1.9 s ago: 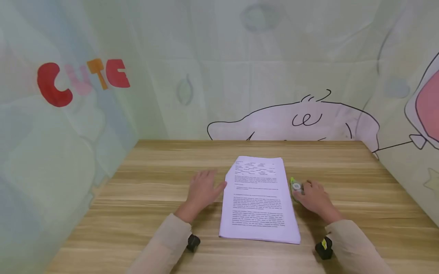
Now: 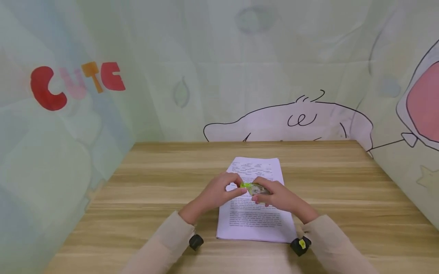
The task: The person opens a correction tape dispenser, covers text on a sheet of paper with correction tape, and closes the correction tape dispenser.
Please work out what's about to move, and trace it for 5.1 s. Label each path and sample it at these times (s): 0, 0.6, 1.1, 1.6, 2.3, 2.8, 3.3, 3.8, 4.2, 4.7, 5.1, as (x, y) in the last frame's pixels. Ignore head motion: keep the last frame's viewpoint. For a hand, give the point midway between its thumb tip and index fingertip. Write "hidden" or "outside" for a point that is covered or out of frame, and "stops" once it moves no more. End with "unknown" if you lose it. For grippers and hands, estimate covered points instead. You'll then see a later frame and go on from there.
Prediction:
green and clear correction tape dispenser: (256, 190) (262, 188) (275, 178) (253, 180) (239, 179) stops
left hand: (236, 189) (244, 192) (239, 204) (240, 210) stops
right hand: (242, 193) (248, 190) (262, 179) (244, 179) (230, 178) (229, 178) (228, 178) (229, 178) stops

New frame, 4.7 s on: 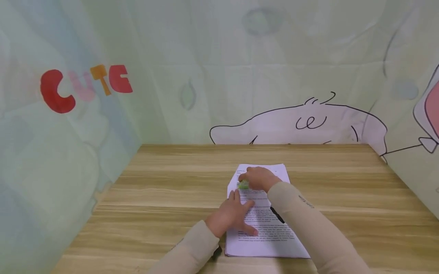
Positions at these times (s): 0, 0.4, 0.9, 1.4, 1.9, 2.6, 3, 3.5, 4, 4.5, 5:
green and clear correction tape dispenser: (244, 184) (245, 184) (245, 185) (246, 185) (248, 185) (250, 185) (252, 184) (259, 181) (260, 183) (258, 184) (256, 184)
left hand: (246, 216) (247, 216) (246, 216) (246, 216) (246, 216) (247, 217) (246, 216) (247, 216) (257, 214) stops
right hand: (237, 182) (238, 182) (238, 182) (240, 181) (241, 181) (243, 182) (244, 181) (250, 179) (252, 181) (249, 182) (248, 182)

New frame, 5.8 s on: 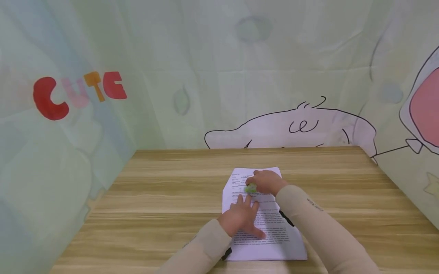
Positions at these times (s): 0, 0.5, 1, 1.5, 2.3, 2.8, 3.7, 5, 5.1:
green and clear correction tape dispenser: (251, 188) (251, 188) (251, 188) (252, 189) (255, 189) (257, 189) (261, 188) (268, 186) (267, 186)
right hand: (244, 185) (244, 185) (244, 185) (245, 185) (248, 185) (250, 185) (253, 184) (259, 185) (259, 185)

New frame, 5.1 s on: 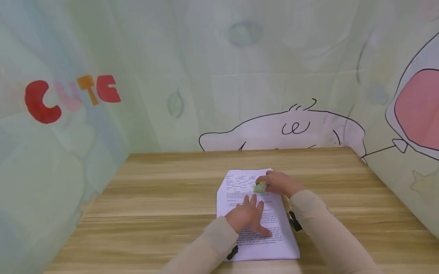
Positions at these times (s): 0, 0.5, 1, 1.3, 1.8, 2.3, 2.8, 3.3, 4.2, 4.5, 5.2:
green and clear correction tape dispenser: (261, 186) (259, 188) (259, 188) (258, 188) (259, 188) (260, 189) (263, 188) (264, 188) (269, 187) (272, 186) (273, 187)
right hand: (253, 186) (252, 187) (252, 187) (251, 186) (252, 186) (253, 186) (255, 185) (257, 186) (261, 185) stops

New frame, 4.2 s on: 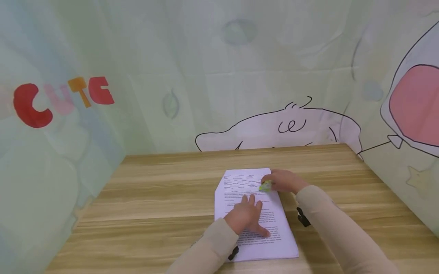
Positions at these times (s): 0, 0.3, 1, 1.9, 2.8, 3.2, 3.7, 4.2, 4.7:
green and clear correction tape dispenser: (266, 186) (269, 185) (270, 186) (267, 188) (271, 187) (274, 185) (275, 182) (270, 191) (267, 193)
right hand: (258, 185) (261, 183) (261, 185) (260, 184) (263, 183) (266, 183) (264, 177) (259, 186) (256, 197)

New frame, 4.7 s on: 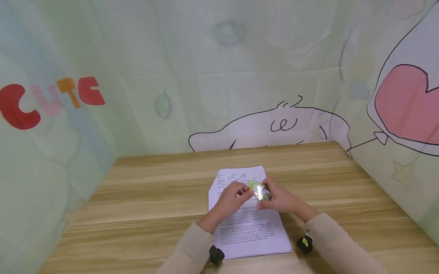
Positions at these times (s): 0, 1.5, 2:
green and clear correction tape dispenser: (260, 191) (267, 191) (279, 188)
left hand: (244, 192) (225, 185) (201, 179)
right hand: (250, 196) (260, 192) (272, 195)

